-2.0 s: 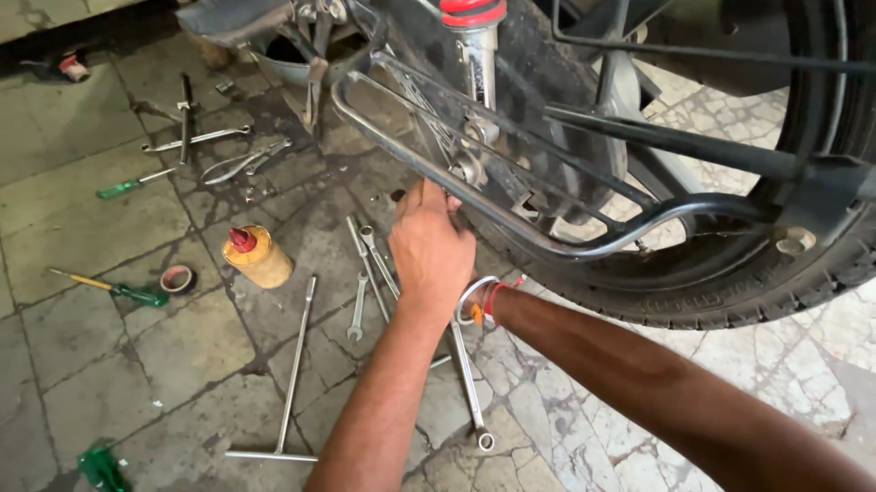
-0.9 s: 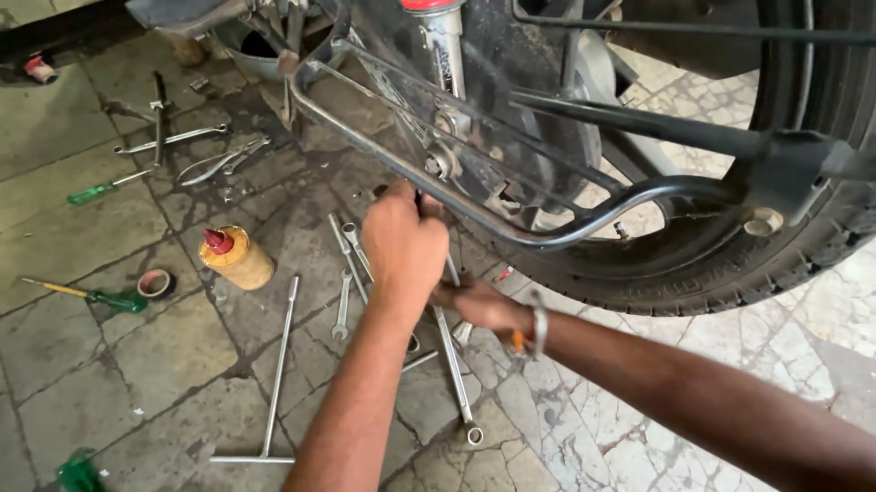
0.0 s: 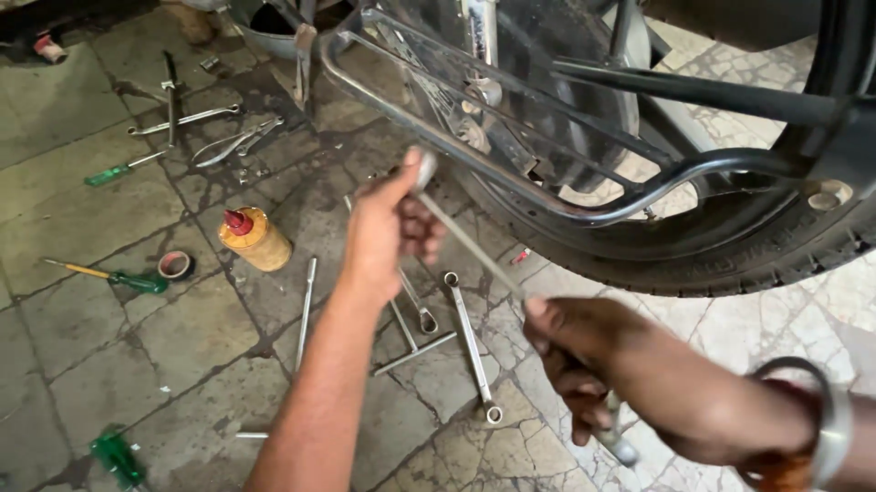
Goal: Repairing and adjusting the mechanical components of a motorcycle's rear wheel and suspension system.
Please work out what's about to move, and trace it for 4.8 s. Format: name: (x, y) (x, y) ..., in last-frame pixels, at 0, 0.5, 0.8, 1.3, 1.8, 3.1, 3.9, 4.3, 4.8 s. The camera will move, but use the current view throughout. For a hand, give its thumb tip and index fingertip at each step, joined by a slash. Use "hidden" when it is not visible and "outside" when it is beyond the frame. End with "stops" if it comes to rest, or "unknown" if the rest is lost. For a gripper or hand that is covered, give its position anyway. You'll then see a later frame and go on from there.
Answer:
large offset ring spanner: (519, 292) (507, 408) (470, 435) (448, 434) stops
small open-ended spanner: (373, 283) (373, 283) (370, 283) (387, 251) hidden (475, 243) (486, 230) (511, 207) (492, 253)
left hand: (414, 154)/(426, 201) (387, 302)/(361, 291) (373, 308)/(366, 304) (403, 244)/(401, 250) (371, 33)/(387, 70) outside/(367, 42) outside/(368, 45) (373, 8)/(371, 48) outside/(374, 40)
right hand: (545, 312)/(559, 369) (510, 425)/(541, 435) (497, 471)/(508, 457) (425, 274)/(441, 251) (497, 282)/(492, 284) (498, 209)/(469, 223) (499, 207)/(484, 222) (465, 220)/(471, 241) (471, 262)/(477, 286)

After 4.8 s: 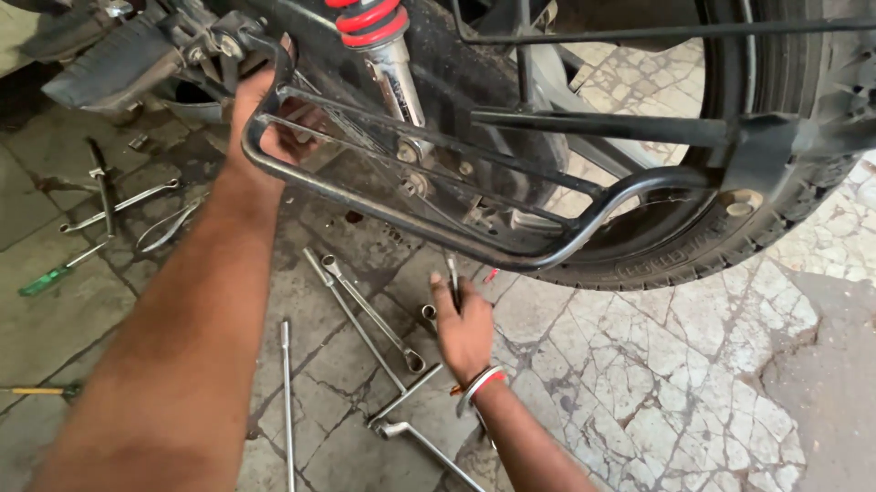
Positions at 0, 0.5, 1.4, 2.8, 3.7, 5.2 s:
small open-ended spanner: (454, 284) (432, 318) (486, 246) hidden hidden hidden
left hand: (282, 41)/(300, 81) (273, 46)/(285, 82) (277, 31)/(293, 77) (281, 45)/(300, 82) (295, 55)/(311, 72) (315, 62)/(328, 73)
right hand: (438, 279)/(448, 301) (428, 315)/(426, 315) (494, 239)/(493, 230) (468, 227)/(455, 232) (701, 246)/(692, 230) (565, 121)/(579, 115)

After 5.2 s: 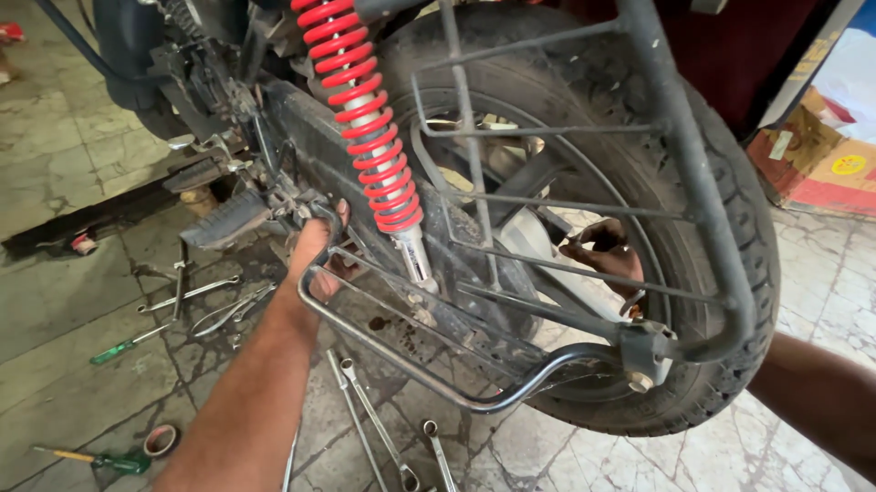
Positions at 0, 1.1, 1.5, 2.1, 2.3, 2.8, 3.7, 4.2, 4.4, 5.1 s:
small open-ended spanner: hidden hidden (567, 241) (563, 251) (561, 254) (567, 248) (568, 259) (565, 251) stops
right hand: (566, 252)/(581, 247) (575, 251)/(577, 236) (566, 252)/(574, 244) (570, 251)/(571, 250) (568, 254)/(573, 258) (577, 238)/(574, 261) (584, 262)/(579, 266) (575, 256)/(573, 258) (574, 254)/(567, 261) (580, 244)/(570, 254)

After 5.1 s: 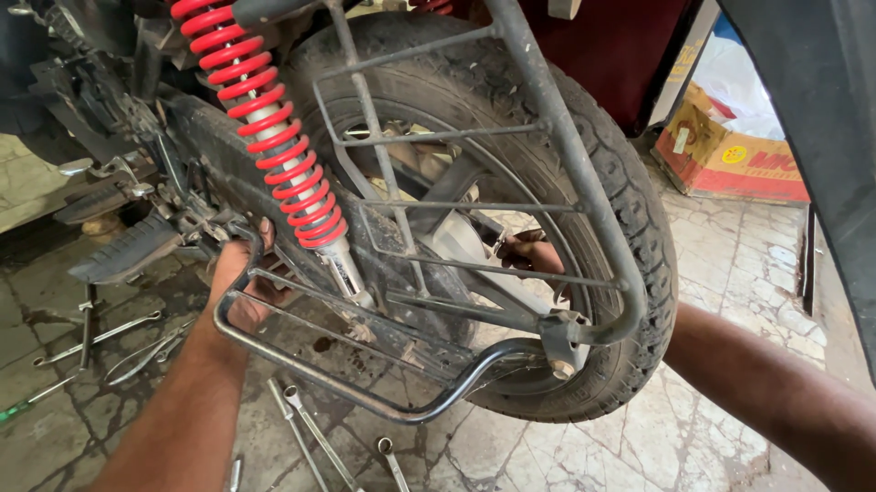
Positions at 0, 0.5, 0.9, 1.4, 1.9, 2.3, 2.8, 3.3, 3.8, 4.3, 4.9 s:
right hand: (510, 240)/(501, 250) (505, 242)/(504, 256) (508, 244)/(505, 251) (508, 240)/(512, 247) (509, 242)/(512, 247) (514, 249)/(499, 255) (501, 254)/(500, 260) (507, 245)/(508, 246) (502, 252)/(502, 259) (498, 250)/(491, 262) (498, 266)/(493, 261)

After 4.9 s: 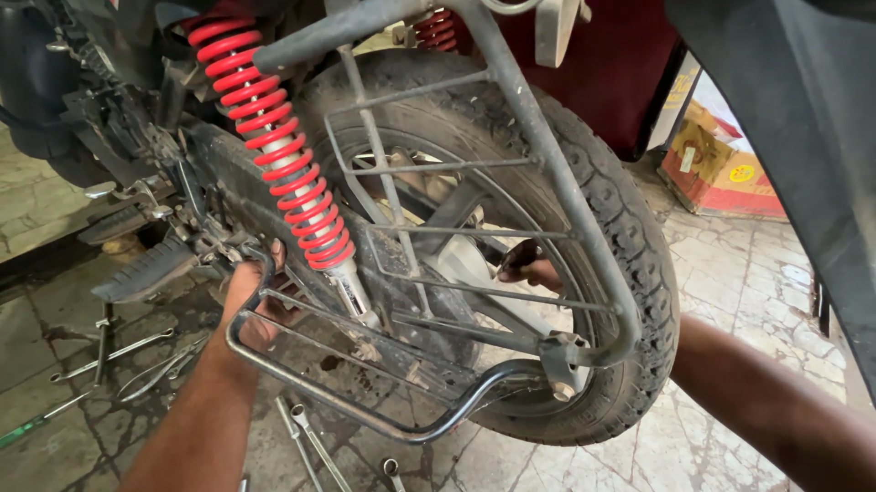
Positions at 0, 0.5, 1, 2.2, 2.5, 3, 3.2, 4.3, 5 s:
small open-ended spanner: (501, 268) (502, 263) (504, 257) (457, 236) (451, 233) (481, 238) (476, 234) (512, 236) (492, 235)
left hand: (277, 239)/(297, 245) (276, 242)/(289, 249) (273, 240)/(286, 250) (474, 260)/(472, 231) (471, 251)/(474, 226) (478, 247)/(485, 231) (477, 244)/(488, 228) (478, 228)/(486, 215) (475, 225)/(484, 215)
right hand: (506, 271)/(501, 266) (510, 269)/(503, 262) (514, 275)/(504, 255) (461, 253)/(452, 251) (447, 246)/(438, 248) (470, 242)/(463, 255) (470, 241)/(461, 247) (502, 235)/(506, 216) (489, 236)/(495, 224)

